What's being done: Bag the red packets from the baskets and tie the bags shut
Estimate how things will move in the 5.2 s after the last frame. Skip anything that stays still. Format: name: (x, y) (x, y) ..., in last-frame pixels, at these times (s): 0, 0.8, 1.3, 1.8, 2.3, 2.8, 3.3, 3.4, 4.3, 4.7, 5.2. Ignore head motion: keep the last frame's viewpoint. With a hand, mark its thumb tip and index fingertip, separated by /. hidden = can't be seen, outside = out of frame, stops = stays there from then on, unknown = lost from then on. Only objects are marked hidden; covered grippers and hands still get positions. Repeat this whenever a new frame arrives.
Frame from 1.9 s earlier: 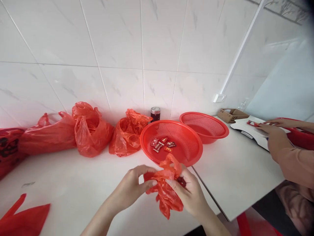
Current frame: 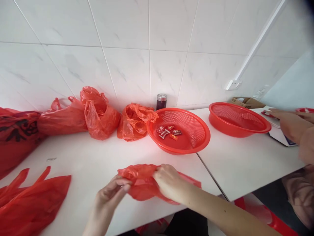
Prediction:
red plastic basket: (179, 131) (179, 131) (179, 131) (179, 131) (179, 131) (179, 131) (179, 131) (179, 131) (179, 131) (179, 131) (188, 128)
thin red plastic bag: (147, 182) (141, 177) (151, 183) (161, 179) (157, 175) (158, 180) (158, 177) (159, 178) (160, 177) (160, 180) (162, 182)
handful of red snack packets: (164, 132) (164, 132) (164, 132) (162, 133) (169, 129) (154, 168) (163, 176) stops
pair of small snack packets: (175, 134) (175, 134) (175, 134) (175, 134) (175, 134) (175, 134) (175, 134) (175, 134) (168, 134) (166, 183) (166, 183)
left hand: (127, 183)/(127, 184) (106, 176)/(118, 158) (130, 173)/(137, 155) (137, 172)/(143, 155) (132, 168)/(140, 152) (136, 176)/(141, 152) (136, 180)/(142, 153) (136, 181)/(142, 154) (138, 179)/(142, 153) (138, 180)/(141, 152) (139, 179)/(144, 154)
right hand: (158, 180)/(153, 180) (166, 195)/(152, 177) (165, 190)/(149, 178) (166, 141)/(159, 127) (171, 134)/(167, 132) (157, 171)/(150, 173) (157, 159)/(152, 155) (161, 139)/(158, 137) (160, 138)/(160, 134) (169, 160)/(167, 158) (189, 141)/(188, 142)

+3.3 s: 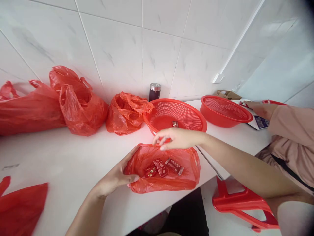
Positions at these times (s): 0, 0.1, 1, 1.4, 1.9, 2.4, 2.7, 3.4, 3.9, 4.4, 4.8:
red plastic basket: (176, 118) (176, 118) (176, 118) (176, 118) (187, 116) (192, 110) stops
thin red plastic bag: (163, 168) (164, 169) (165, 168) (165, 171) (166, 172) (166, 172) (168, 168) (164, 146) (149, 181) (137, 162) (144, 169)
pair of small snack packets: (175, 125) (174, 124) (168, 123) (168, 173) (168, 173) (168, 173) hidden hidden hidden hidden hidden
left hand: (140, 175)/(141, 146) (140, 175)/(141, 146) (142, 173)/(141, 146) (142, 174)/(140, 145) (143, 173)/(142, 147) (132, 166)/(135, 156) (127, 161)/(125, 167) (111, 72)/(116, 93) (162, 114)/(153, 132) (147, 141)/(147, 144) (131, 133)/(142, 128)
right hand: (162, 149)/(154, 146) (162, 128)/(158, 127) (162, 127)/(162, 123) (175, 148)/(173, 147) (189, 129)/(186, 131) (186, 163)/(184, 139) (208, 146)/(199, 135) (201, 87)/(201, 80) (139, 109)/(133, 92) (153, 120)/(146, 119) (144, 137)/(139, 136)

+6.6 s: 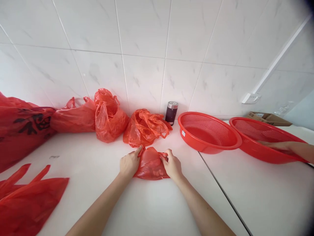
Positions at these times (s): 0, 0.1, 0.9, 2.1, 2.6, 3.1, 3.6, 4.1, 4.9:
thin red plastic bag: (151, 165) (151, 166) (152, 166) (153, 169) (149, 171) (158, 172) (105, 183) hidden hidden
left hand: (138, 156)/(141, 147) (137, 156)/(141, 148) (137, 156)/(140, 142) (144, 154)/(146, 148) (129, 158)/(123, 173) (153, 163)/(155, 159) (113, 147)/(116, 148) unknown
right hand: (163, 157)/(164, 157) (162, 157)/(164, 157) (166, 154)/(169, 155) (163, 153)/(165, 156) (169, 148)/(174, 155) (171, 148)/(174, 152) (170, 150)/(172, 150) (166, 156)/(169, 154) (132, 178)/(138, 174)

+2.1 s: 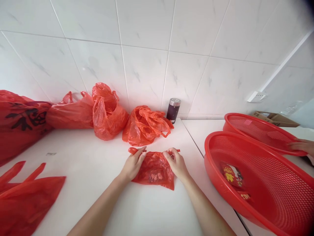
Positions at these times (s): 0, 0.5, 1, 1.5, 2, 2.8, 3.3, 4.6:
thin red plastic bag: (154, 169) (149, 171) (158, 173) (99, 190) hidden hidden hidden hidden
left hand: (144, 153)/(146, 147) (127, 158)/(121, 173) (153, 163)/(155, 159) (109, 149)/(113, 149) unknown
right hand: (164, 153)/(166, 156) (171, 147)/(176, 155) (173, 147)/(175, 152) (171, 149)/(173, 150) (167, 155)/(170, 154) (131, 178)/(137, 173) (130, 179)/(136, 175) (129, 182)/(137, 176)

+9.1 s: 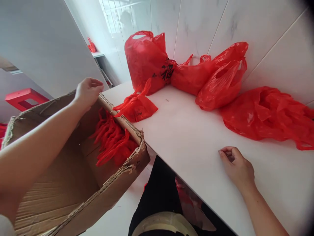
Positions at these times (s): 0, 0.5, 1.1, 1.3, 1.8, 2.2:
knotted red bag of packets: (141, 109) (142, 107) (91, 136) (112, 151) (125, 157) (125, 159)
left hand: (102, 88)/(100, 84) (141, 100)/(136, 102) (92, 120)/(98, 130) (117, 143)/(117, 149) (126, 146)/(125, 145) (125, 92)/(120, 92)

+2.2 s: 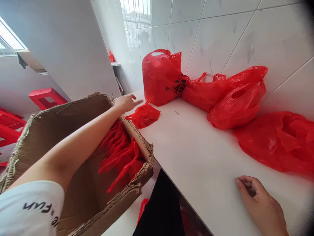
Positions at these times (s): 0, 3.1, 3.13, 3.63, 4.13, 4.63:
red bag stuffed with spare bags: (277, 141) (277, 141) (277, 141) (277, 141) (277, 141) (266, 155)
right hand: (237, 181)/(240, 183) (143, 177)/(146, 164) (143, 177)/(146, 164) (143, 176)/(141, 158) (263, 173)/(256, 164) (299, 182)/(289, 178)

